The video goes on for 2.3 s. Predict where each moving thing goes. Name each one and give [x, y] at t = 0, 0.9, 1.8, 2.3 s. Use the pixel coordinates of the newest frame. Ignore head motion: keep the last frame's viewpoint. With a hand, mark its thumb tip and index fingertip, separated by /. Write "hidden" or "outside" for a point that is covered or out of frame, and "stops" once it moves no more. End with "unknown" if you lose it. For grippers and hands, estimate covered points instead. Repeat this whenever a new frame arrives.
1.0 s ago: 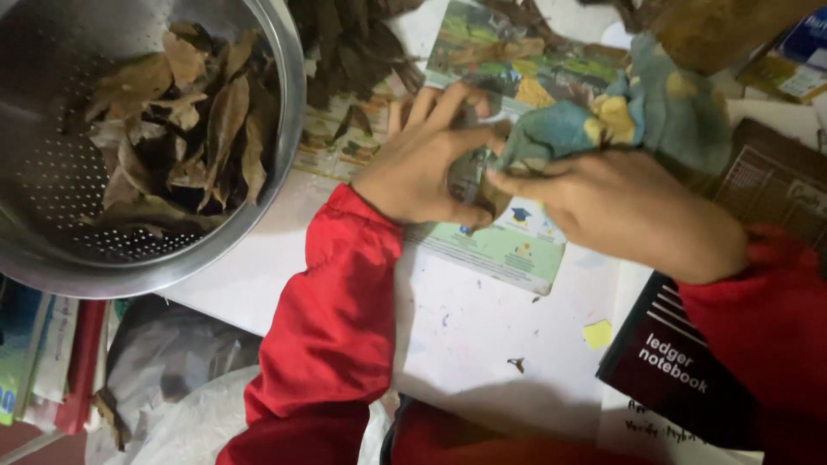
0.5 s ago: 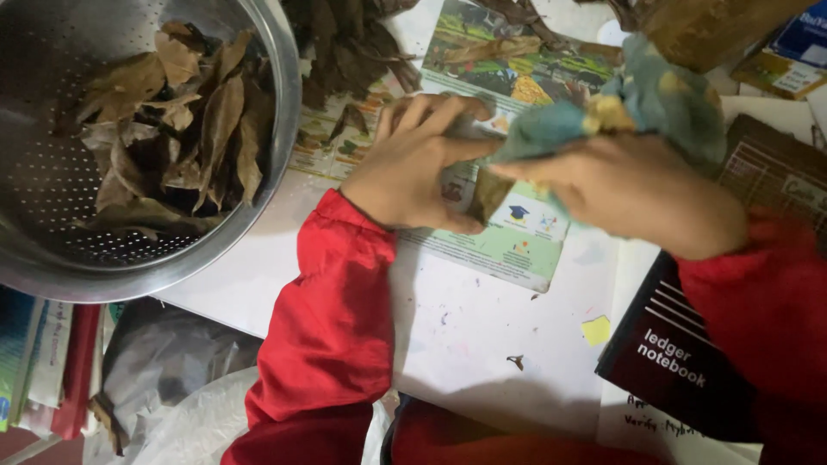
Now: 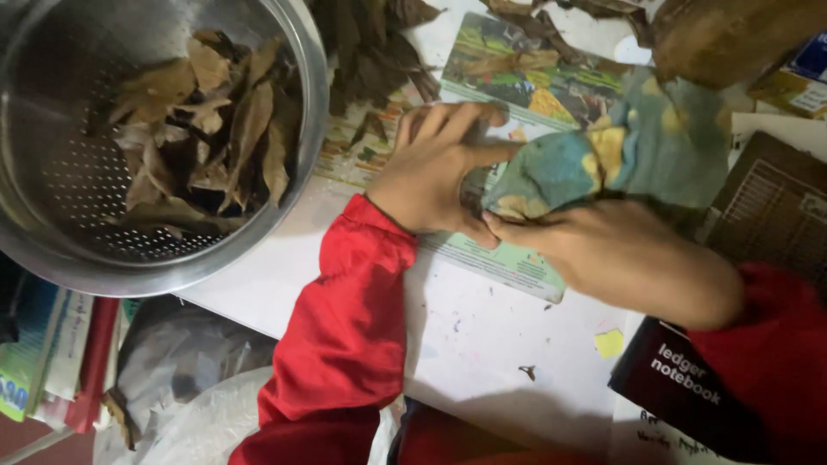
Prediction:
blue cloth with yellow spots: [614, 152] [618, 148] [635, 117] [640, 115]
left hand: [491, 258]/[525, 154] [494, 258]/[528, 148] [504, 255]/[524, 147] [485, 179]/[521, 156]
right hand: [564, 241]/[490, 232] [597, 242]/[500, 237] [596, 176]/[533, 165] [585, 177]/[552, 160]

